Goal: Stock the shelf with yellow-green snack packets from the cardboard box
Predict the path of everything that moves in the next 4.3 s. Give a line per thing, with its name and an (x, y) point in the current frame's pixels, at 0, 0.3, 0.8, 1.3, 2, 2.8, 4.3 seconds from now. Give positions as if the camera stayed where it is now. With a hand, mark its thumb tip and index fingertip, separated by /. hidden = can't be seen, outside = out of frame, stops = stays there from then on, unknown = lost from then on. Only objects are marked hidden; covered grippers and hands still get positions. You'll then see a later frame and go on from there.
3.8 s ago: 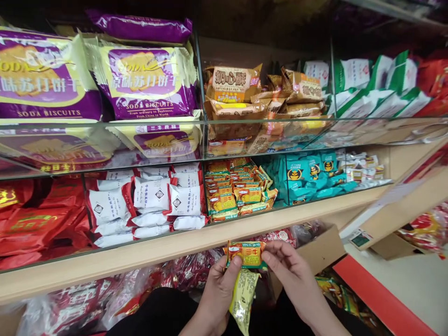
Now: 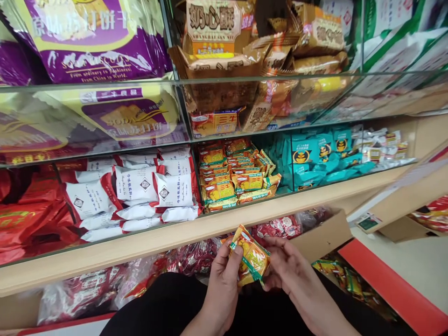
yellow-green snack packet: (251, 252) (255, 256) (255, 253) (248, 253) (213, 159) (226, 158) (259, 247)
yellow-green snack packet: (244, 275) (244, 278) (243, 275) (240, 275) (233, 271) (241, 273) (242, 273)
left hand: (241, 246)/(243, 240) (236, 246)/(242, 245) (233, 245)/(246, 242) (231, 245)/(244, 243) (226, 244)/(238, 245) (243, 256)/(247, 249) (237, 250)/(245, 263)
right hand: (269, 254)/(264, 242) (269, 261)/(269, 247) (274, 251)/(271, 252) (265, 258)/(262, 248) (217, 157)/(219, 155) (234, 163)/(239, 157) (278, 237)/(272, 244)

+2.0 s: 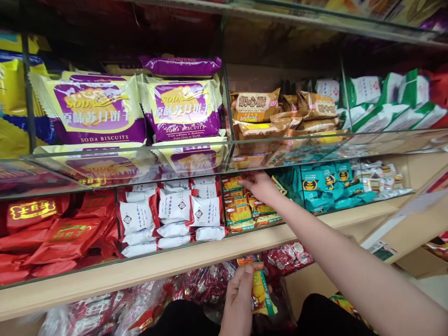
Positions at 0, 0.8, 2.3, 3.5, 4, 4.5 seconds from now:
yellow-green snack packet: (234, 182) (249, 183) (282, 268) (269, 277) (262, 178) (253, 176)
left hand: (253, 263)/(262, 266) (269, 276)/(271, 270) (262, 271)/(269, 285) (247, 260)/(267, 263) (232, 259)/(255, 284) (245, 262)/(261, 288)
right hand: (238, 181)/(240, 179) (257, 187)/(261, 182) (300, 259)/(294, 267) (281, 273)/(275, 265) (269, 176)/(271, 173) (254, 169)/(252, 153)

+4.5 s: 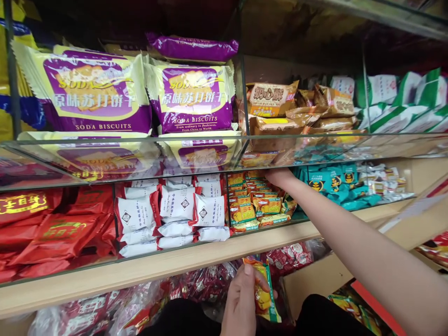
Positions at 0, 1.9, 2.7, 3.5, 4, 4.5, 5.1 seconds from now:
yellow-green snack packet: hidden hidden (281, 288) (281, 277) (247, 176) (236, 178) hidden
yellow-green snack packet: (263, 291) (274, 291) (266, 292) (267, 291) (264, 286) (265, 280) (266, 274)
left hand: (251, 264)/(267, 291) (275, 280)/(279, 302) (257, 265)/(266, 275) (260, 266)/(274, 267) (251, 261)/(270, 281) unknown
right hand: (258, 167)/(257, 151) (258, 159)/(253, 154) (290, 275)/(290, 276) (296, 267)/(288, 261) (256, 179)/(255, 171) (239, 176)/(235, 164) (244, 177)/(240, 167)

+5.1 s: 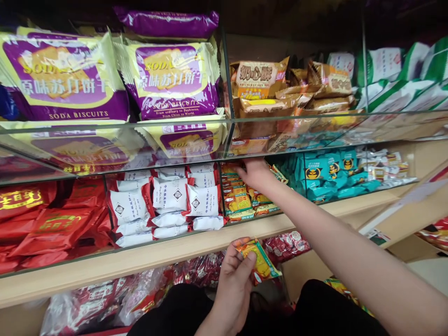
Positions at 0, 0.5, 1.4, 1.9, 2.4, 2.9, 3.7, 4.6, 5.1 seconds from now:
yellow-green snack packet: (259, 260) (265, 261) (272, 256) (268, 262) (265, 262) (232, 172) (232, 172) hidden hidden
left hand: (254, 251)/(248, 241) (250, 248)/(249, 247) (270, 263)/(266, 256) (253, 251)/(254, 263) (244, 252)/(248, 264) (246, 250)/(253, 257) (255, 256)/(261, 263) unknown
right hand: (238, 168)/(235, 158) (272, 265)/(271, 255) (288, 248)/(285, 249) (285, 248)/(280, 259) (282, 269)/(274, 248) (238, 172)/(237, 168) (241, 164)/(236, 157) unknown

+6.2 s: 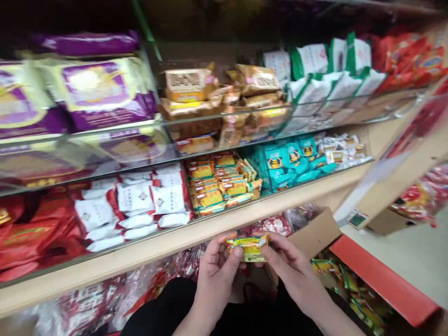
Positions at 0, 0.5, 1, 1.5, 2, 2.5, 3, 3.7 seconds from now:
yellow-green snack packet: (249, 247) (223, 256) (239, 258) (235, 261) (231, 272) (228, 258) (243, 250) (237, 258)
left hand: (243, 249)/(239, 236) (203, 255)/(211, 246) (217, 254)/(217, 255) (211, 251)/(211, 255) (216, 250)/(228, 248) (216, 249)/(217, 235) (203, 241)/(207, 249) (214, 248)/(221, 258)
right hand: (259, 248)/(255, 239) (242, 245)/(244, 240) (253, 243)/(253, 240) (252, 250)/(251, 250) (249, 283)/(235, 282) (245, 256)/(243, 252) (262, 240)/(261, 240) (258, 247)/(253, 249)

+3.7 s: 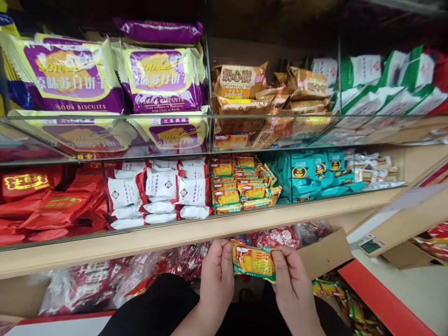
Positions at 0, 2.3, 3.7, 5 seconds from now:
yellow-green snack packet: (253, 260) hidden (239, 243) (223, 168)
left hand: (231, 246)/(236, 257) (237, 253)/(242, 252) (218, 231)/(223, 237) (230, 246)/(233, 243)
right hand: (276, 253)/(269, 254) (250, 143)/(246, 139) (259, 243)/(253, 248) (226, 164)/(220, 164)

